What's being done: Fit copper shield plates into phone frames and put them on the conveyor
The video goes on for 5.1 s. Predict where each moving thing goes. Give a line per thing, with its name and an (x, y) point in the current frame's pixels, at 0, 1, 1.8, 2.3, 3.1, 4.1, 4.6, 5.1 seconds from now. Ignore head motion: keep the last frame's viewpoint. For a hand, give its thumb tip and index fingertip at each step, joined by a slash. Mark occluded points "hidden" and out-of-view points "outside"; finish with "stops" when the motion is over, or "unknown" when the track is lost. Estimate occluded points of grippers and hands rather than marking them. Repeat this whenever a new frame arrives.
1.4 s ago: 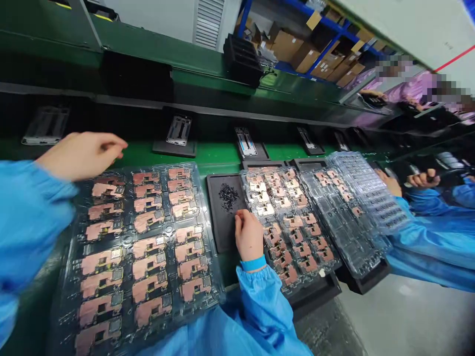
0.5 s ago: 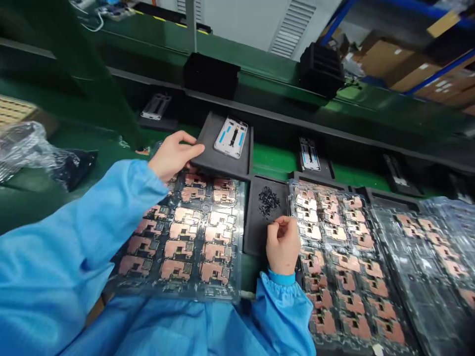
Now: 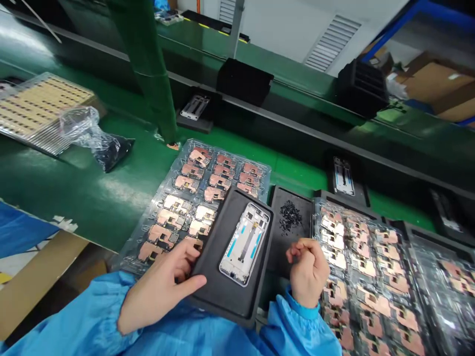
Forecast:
phone frame with blue strips: (245, 242) (241, 251) stops
copper shield plate: (215, 195) (220, 183) (244, 209) (245, 209) (247, 212) (248, 218) (318, 229) (265, 213)
left hand: (202, 274)/(197, 265) (213, 198)/(213, 193) (243, 215)/(244, 202) (247, 215)/(245, 202) (247, 220)/(241, 203) (244, 208)/(234, 206) (264, 219)/(265, 213) (244, 245)/(255, 246)
right hand: (301, 247)/(296, 250) (272, 228)/(278, 232) (247, 222)/(259, 227) (246, 222)/(260, 226) (250, 223)/(263, 231) (258, 232)/(268, 214) (319, 236)/(326, 225) (269, 225)/(268, 213)

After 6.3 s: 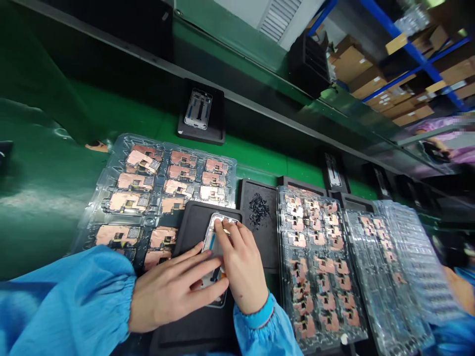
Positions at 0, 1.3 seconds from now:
black foam tray: (199, 282) (208, 244)
phone frame with blue strips: (215, 257) (227, 225)
copper shield plate: (227, 226) (253, 203)
left hand: (196, 280)/(227, 280) (222, 195)/(211, 180)
right hand: (225, 239)/(213, 221) (271, 266)/(262, 244)

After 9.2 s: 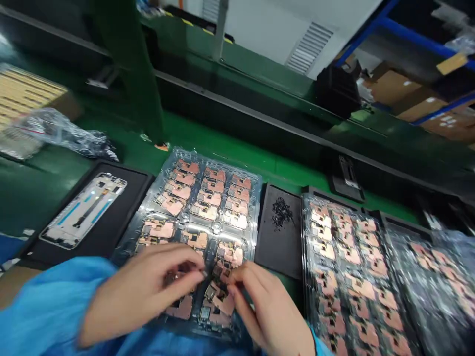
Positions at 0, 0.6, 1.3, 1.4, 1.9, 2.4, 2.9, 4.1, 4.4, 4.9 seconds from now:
copper shield plate: (225, 272) (225, 272) (225, 272) (234, 264) (215, 267) (215, 270) (213, 279) (206, 277) (208, 269) (208, 277)
left hand: (190, 274)/(193, 275) (238, 280)/(249, 280) (225, 255)/(228, 249) (227, 258)/(232, 255) (208, 257)/(218, 233) (209, 263)/(225, 237) (210, 257)/(222, 236) (204, 255)/(215, 240) (205, 256)/(217, 238) (204, 259)/(217, 240)
right hand: (236, 284)/(230, 290) (246, 278)/(242, 281) (263, 261)/(258, 265) (258, 260)/(253, 264) (232, 267)/(228, 271) (226, 267)/(224, 272) (225, 271)/(226, 283) (224, 270)/(214, 275) (220, 265)/(209, 265) (218, 268)/(215, 266)

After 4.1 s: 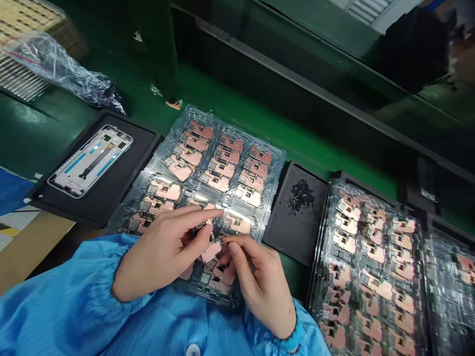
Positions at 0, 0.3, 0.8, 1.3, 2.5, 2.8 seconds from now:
copper shield plate: (211, 247) (211, 239) (211, 245) (214, 241) (219, 244) (220, 243)
left hand: (211, 225)/(224, 211) (211, 226)/(227, 210) (210, 228)/(227, 212) (210, 224)/(227, 209) (214, 238)/(237, 218) (213, 226)/(229, 212)
right hand: (231, 244)/(219, 247) (227, 238)/(214, 236) (225, 241)/(222, 238) (231, 241)/(234, 250) (225, 244)/(228, 252) (237, 242)/(228, 245)

